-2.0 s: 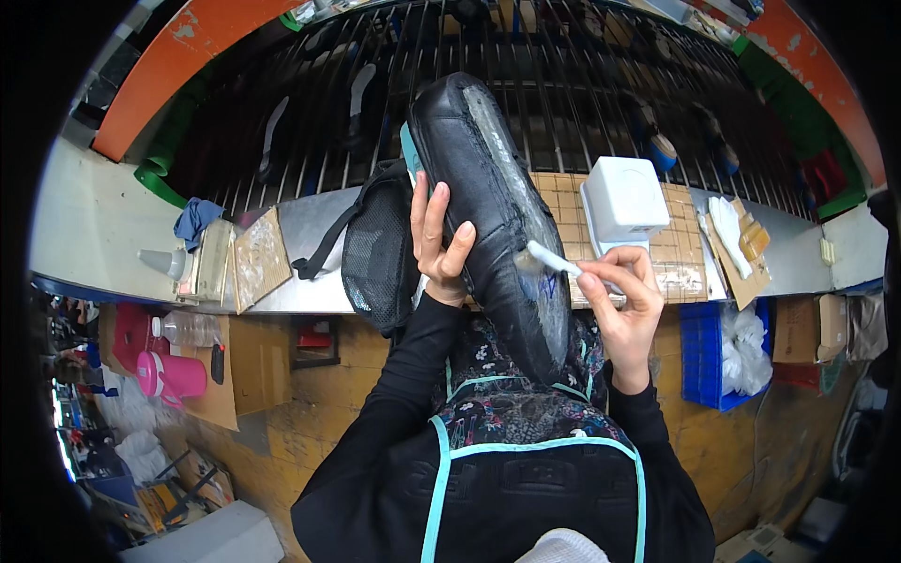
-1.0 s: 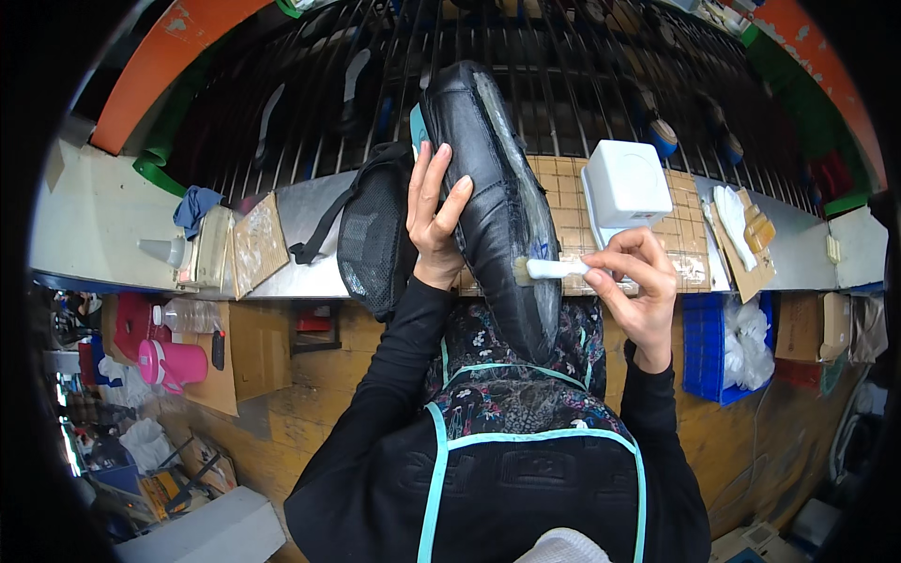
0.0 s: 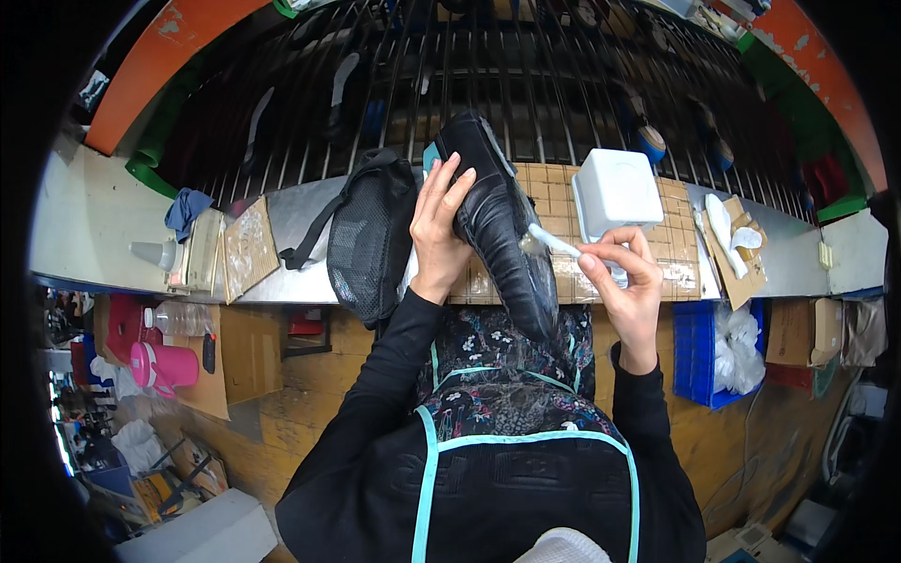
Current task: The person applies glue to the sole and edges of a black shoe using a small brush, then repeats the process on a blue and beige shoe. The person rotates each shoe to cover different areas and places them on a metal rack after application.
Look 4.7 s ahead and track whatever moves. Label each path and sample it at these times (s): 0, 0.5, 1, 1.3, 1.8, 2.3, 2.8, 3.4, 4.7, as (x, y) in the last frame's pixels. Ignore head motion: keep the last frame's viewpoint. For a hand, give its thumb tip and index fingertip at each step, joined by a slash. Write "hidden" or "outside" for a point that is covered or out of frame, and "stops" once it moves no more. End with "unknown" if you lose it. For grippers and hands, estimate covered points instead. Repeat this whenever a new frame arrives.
black shoe: (498, 225) (504, 213) (527, 208) (530, 205) (521, 243) (462, 250) (405, 243) (525, 235) (525, 230)
small white glue brush: (566, 249) (581, 261) (606, 238) (597, 209) (556, 202) (643, 278) (644, 277) (625, 240) (577, 137)
left hand: (491, 214)/(475, 168) (487, 208)/(474, 159) (512, 205)/(492, 152) (530, 245)/(498, 167) (534, 338)/(546, 260) (437, 309)/(452, 241) (309, 237)/(429, 189) (501, 251)/(503, 209) (518, 287)/(509, 201)
right hand: (579, 258)/(582, 246) (590, 271)/(595, 256) (612, 252)/(618, 232) (600, 224)/(608, 201) (557, 209)/(558, 187) (653, 294)/(658, 294) (653, 278)/(654, 285) (641, 253)/(650, 243) (592, 155)/(601, 138)

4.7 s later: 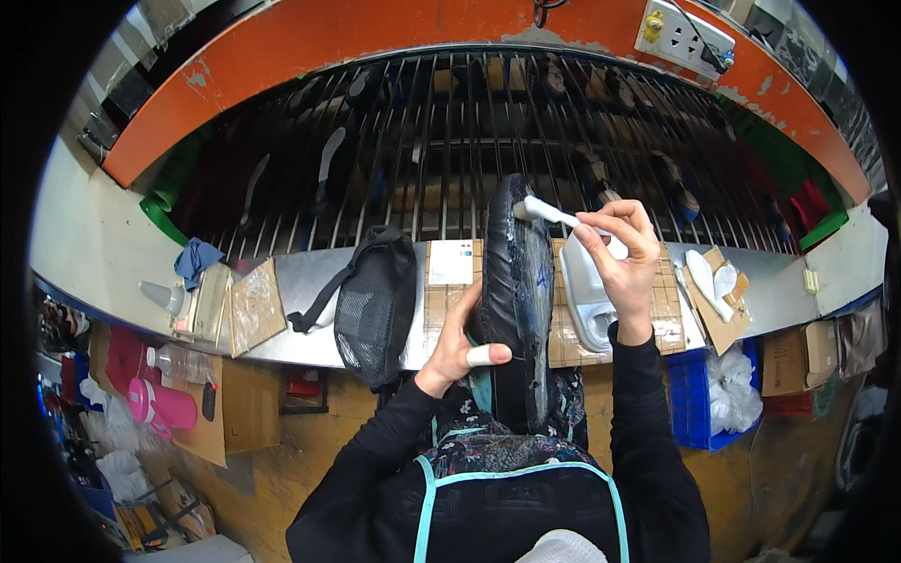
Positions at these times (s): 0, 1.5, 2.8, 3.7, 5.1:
black shoe: (517, 303) (517, 311) (483, 328) (476, 313) (490, 306)
small white glue brush: (560, 217) (560, 299) (535, 349) (533, 337) (560, 355)
left hand: (511, 353)/(502, 276) (501, 311)/(506, 274) (461, 314)/(464, 287) (461, 307)/(459, 273) (467, 270)/(475, 262)
right hand: (574, 233)/(581, 216) (577, 304)/(583, 287) (548, 360)/(553, 348) (544, 343)/(548, 329) (565, 361)/(569, 347)

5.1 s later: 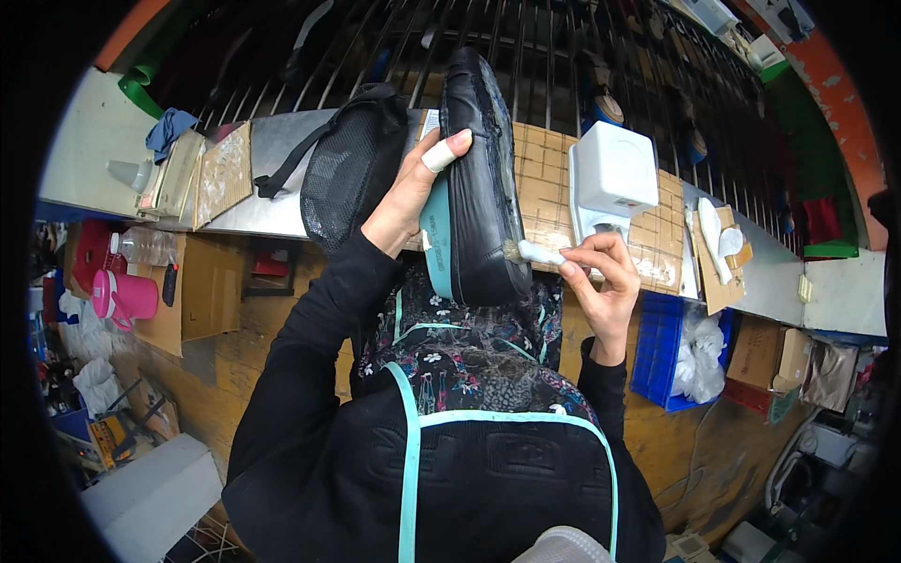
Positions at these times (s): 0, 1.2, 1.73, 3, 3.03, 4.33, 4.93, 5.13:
black shoe: (481, 183) (492, 208) (473, 275) (523, 212) (523, 213) (488, 176) (508, 184) (510, 183)
small white glue brush: (552, 256) (563, 252) (502, 256) (522, 310) (515, 318) (606, 240) (541, 137) (525, 173)
left hand: (464, 133)/(473, 135) (472, 133)/(510, 162) (468, 270)/(516, 307) (475, 142)/(532, 169) (475, 143)/(532, 168) (439, 139)/(493, 150) (448, 141)/(515, 152) (449, 139)/(515, 145)
right hand: (557, 264)/(565, 250) (569, 255)/(578, 233) (519, 256)/(517, 228) (548, 320)/(554, 301) (546, 319)/(552, 301) (617, 237)/(613, 251) (563, 158)/(572, 143) (550, 187)/(559, 169)

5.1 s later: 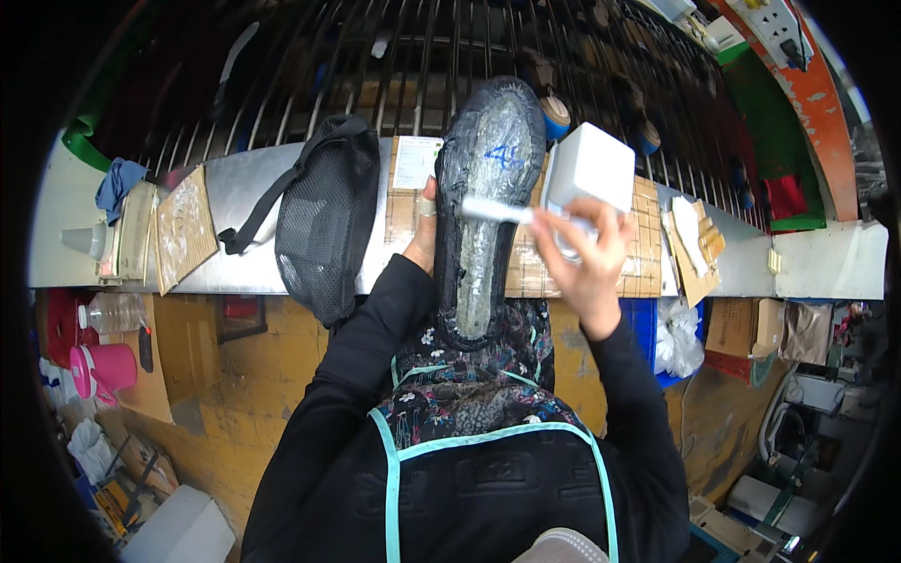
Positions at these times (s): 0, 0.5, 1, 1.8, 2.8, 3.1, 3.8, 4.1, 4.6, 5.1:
black shoe: (486, 211) (481, 208) (470, 203) (400, 196) (409, 193) (441, 193) (473, 208) (471, 209) (478, 215) (464, 205)
small white glue brush: (510, 213) (536, 254) (528, 259) (604, 270) stops
thin white sole filler pad: hidden hidden hidden hidden (671, 345) (555, 377) (487, 172) (482, 173) (496, 191) (487, 171)
left hand: (421, 173)/(485, 167) (422, 170)/(482, 172) (419, 170)/(472, 170) (370, 169)/(424, 167) (364, 177)/(414, 168) (386, 171)/(448, 163) (410, 181)/(477, 163) (410, 185)/(474, 167) (425, 202)/(484, 179) (406, 178)/(471, 171)
right hand: (534, 221)/(543, 204) (549, 265)/(558, 253) (534, 270)/(545, 263) (627, 246)/(629, 245) (671, 331)/(676, 322) (539, 344)/(545, 334) (512, 119)/(521, 109) (494, 120)/(507, 114) (508, 115)/(544, 91) (498, 263)/(506, 260)

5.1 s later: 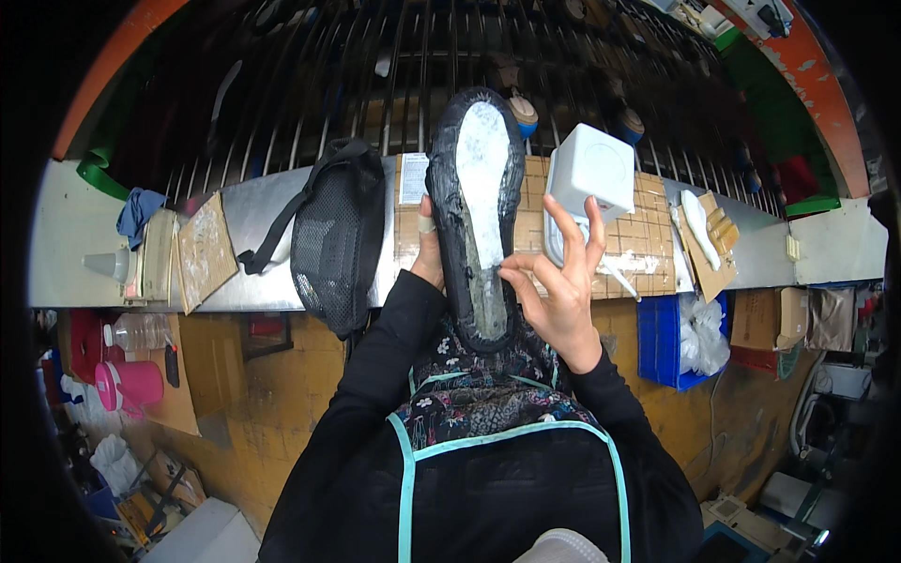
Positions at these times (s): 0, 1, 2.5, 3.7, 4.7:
black shoe: (476, 215) (482, 217) (332, 75) stops
thin white sole filler pad: (483, 180) (482, 185) (334, 54) stops
stack of white sole filler pads: (698, 227) (698, 227) (698, 227) (667, 351) hidden
left hand: (413, 193)/(479, 182) (419, 189)/(485, 169) (399, 192)/(439, 164) (377, 171)/(411, 147) unknown
right hand: (507, 269)/(514, 266) (497, 288)/(486, 234) (361, 126)/(381, 96) (664, 347)/(661, 350) (705, 358)/(701, 360)

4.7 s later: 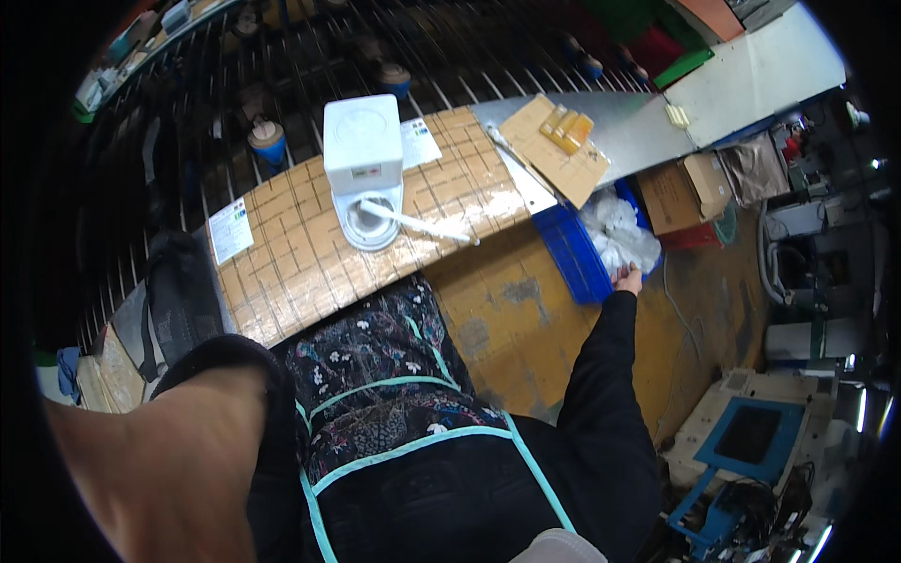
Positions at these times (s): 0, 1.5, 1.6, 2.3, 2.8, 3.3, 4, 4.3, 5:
small white glue brush: (417, 222) hidden hidden hidden (404, 218) (403, 214) (416, 223) (394, 225) (284, 284)
blue and beige sandal: (262, 127) (259, 132) (254, 131) (214, 177) (263, 358) (207, 344) (227, 331) (276, 311) (258, 311)
right hand: (631, 261)/(628, 264) (261, 154)/(271, 112) (260, 153)/(272, 114) (244, 168)/(264, 140) (418, 229)/(428, 200) (428, 223)/(428, 213) (435, 217)/(435, 230) (415, 228)/(414, 223) (327, 284)/(318, 265)

